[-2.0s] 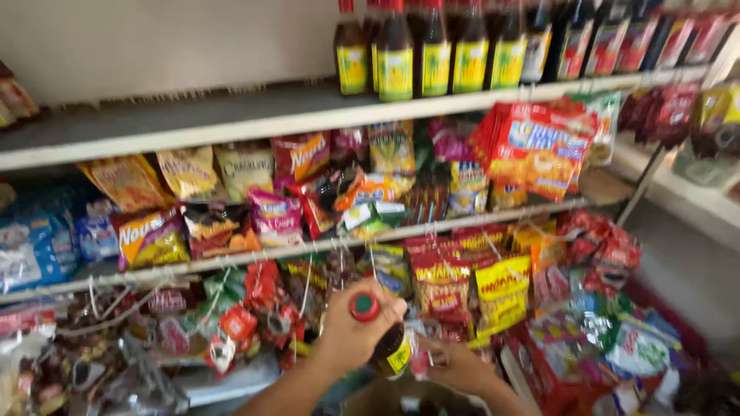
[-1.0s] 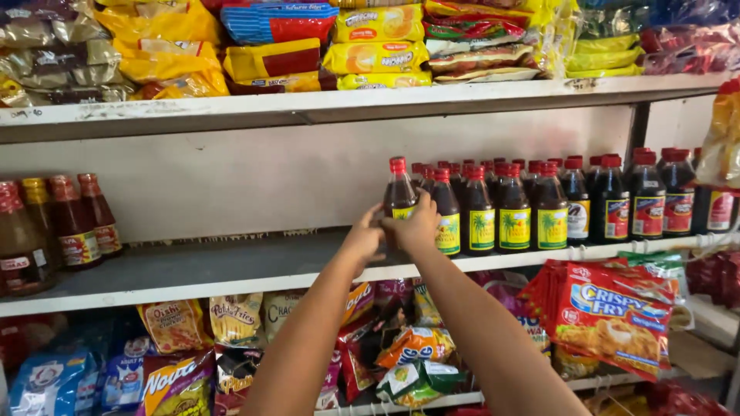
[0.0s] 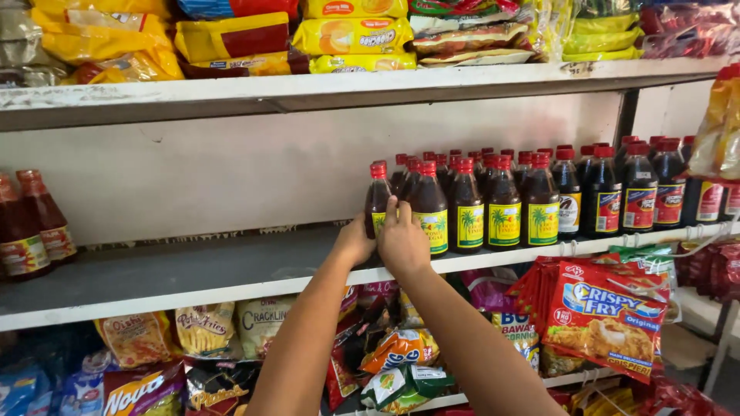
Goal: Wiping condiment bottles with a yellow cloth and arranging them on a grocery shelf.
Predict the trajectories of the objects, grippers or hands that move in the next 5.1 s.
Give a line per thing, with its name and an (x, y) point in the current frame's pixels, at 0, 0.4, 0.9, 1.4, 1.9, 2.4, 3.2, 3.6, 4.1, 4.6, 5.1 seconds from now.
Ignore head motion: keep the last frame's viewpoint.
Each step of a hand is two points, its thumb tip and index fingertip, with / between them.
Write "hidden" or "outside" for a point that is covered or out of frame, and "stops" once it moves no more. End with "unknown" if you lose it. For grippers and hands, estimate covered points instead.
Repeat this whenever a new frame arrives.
left hand: (382, 236)/(375, 214) (388, 232)/(370, 210) (375, 224)/(367, 215) (383, 232)/(383, 228) outside outside outside outside outside outside outside
right hand: (382, 229)/(397, 195) (387, 231)/(392, 218) (384, 237)/(388, 233) (396, 233)/(393, 221) outside outside outside outside outside outside outside

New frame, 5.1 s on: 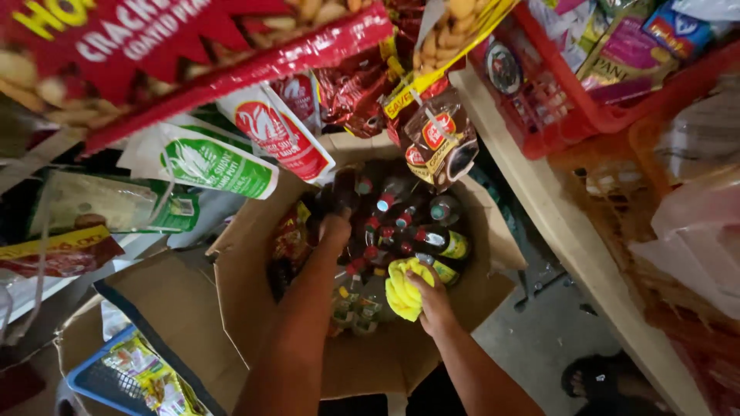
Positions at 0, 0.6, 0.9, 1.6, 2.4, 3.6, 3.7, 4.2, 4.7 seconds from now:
dark vinegar bottle with red cap and yellow label: (342, 194) (337, 197) (335, 199) (325, 215) outside outside outside hidden hidden
yellow cloth: (408, 288) (404, 287) (403, 285) (405, 280) outside hidden hidden hidden hidden
left hand: (351, 207)/(346, 223) (343, 213)/(339, 215) (341, 208)/(331, 222) (329, 240)/(318, 232) unknown
right hand: (409, 273)/(412, 259) (403, 270)/(406, 260) (401, 270)/(406, 259) (410, 264)/(411, 250) (431, 385)/(327, 345) unknown

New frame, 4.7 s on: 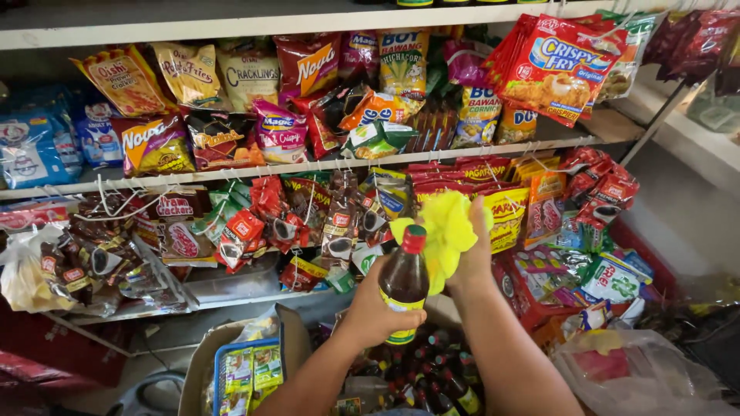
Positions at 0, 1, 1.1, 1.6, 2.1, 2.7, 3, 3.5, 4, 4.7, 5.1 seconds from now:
dark vinegar bottle with red cap and yellow label: (404, 285) (410, 281) (401, 277) (410, 301) (414, 284) (412, 294) (396, 285) (411, 327) (376, 227) outside outside
yellow cloth: (444, 235) (431, 283) (424, 306) (441, 299) (433, 301) (447, 272) (427, 291) (438, 300) hidden hidden hidden
left hand: (422, 316)/(402, 262) (431, 307)/(403, 256) (430, 302)/(401, 251) (413, 256)/(405, 266) (388, 241)/(386, 256) (427, 279)/(423, 283) (386, 252)/(389, 261) (433, 301)/(419, 303) (398, 191)/(387, 198) outside outside
right hand: (474, 206)/(447, 209) (414, 262)/(401, 256) (387, 311)/(388, 273) (441, 271)/(427, 256) (478, 272)/(418, 258) (450, 266)/(440, 262) (392, 321)/(406, 287) (432, 312)/(425, 300) (407, 256)/(419, 192) outside outside

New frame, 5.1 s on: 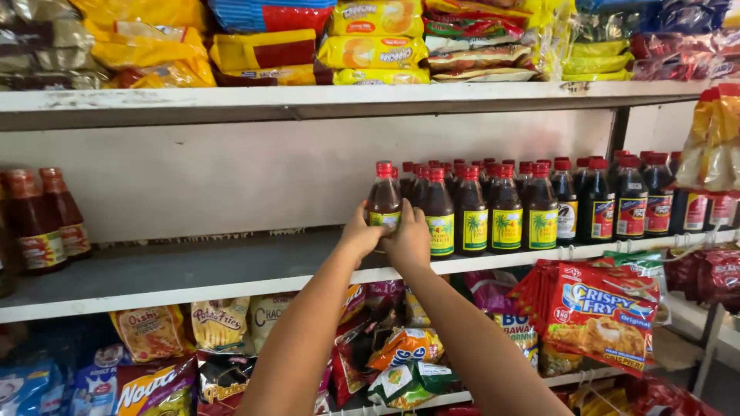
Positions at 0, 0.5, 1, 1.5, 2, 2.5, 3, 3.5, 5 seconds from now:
dark vinegar bottle with red cap and yellow label: (384, 206) (397, 212) (394, 208) (394, 205) (395, 202) (400, 205) hidden hidden hidden
left hand: (392, 228)/(371, 201) (401, 230)/(384, 209) (397, 229)/(379, 207) (394, 224)/(380, 207) (398, 225)/(390, 208) (387, 241)/(384, 225) outside outside outside
right hand: (387, 234)/(405, 196) (396, 239)/(401, 224) (396, 244)/(397, 225) (393, 251)/(396, 226) (393, 238)/(397, 217) (395, 239)/(399, 228) outside outside outside

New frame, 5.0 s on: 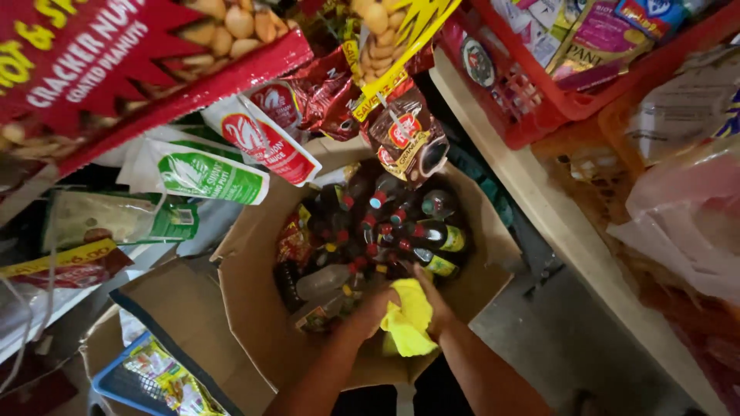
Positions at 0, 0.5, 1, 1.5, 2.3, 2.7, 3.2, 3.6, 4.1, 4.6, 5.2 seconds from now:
dark vinegar bottle with red cap and yellow label: (386, 191) (387, 194) (371, 196) (348, 381) hidden hidden hidden hidden hidden hidden hidden
yellow cloth: (408, 317) (425, 282) (426, 279) (402, 312) outside hidden hidden hidden hidden hidden hidden
left hand: (397, 292)/(399, 280) (391, 202)/(374, 187) (382, 197)/(371, 197) (334, 410)/(304, 354) unknown
right hand: (415, 268)/(395, 274) (433, 267)/(428, 257) (441, 265)/(435, 254) (395, 272)/(396, 239) outside/(195, 411) unknown

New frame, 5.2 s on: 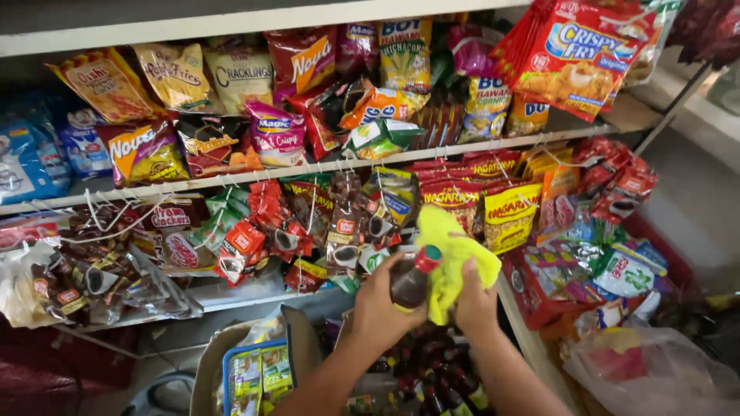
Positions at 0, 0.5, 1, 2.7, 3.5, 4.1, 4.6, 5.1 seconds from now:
dark vinegar bottle with red cap and yellow label: (410, 283) (401, 293) (402, 274) (401, 266) outside outside stops
yellow cloth: (456, 260) (412, 239) (430, 323) hidden hidden hidden hidden hidden
left hand: (432, 306)/(401, 251) (427, 305)/(403, 261) (431, 295)/(397, 250) (422, 261)/(411, 241) outside outside outside outside
right hand: (453, 258)/(449, 249) (412, 265)/(407, 247) (471, 291)/(441, 278) (458, 280)/(436, 237) outside outside stops

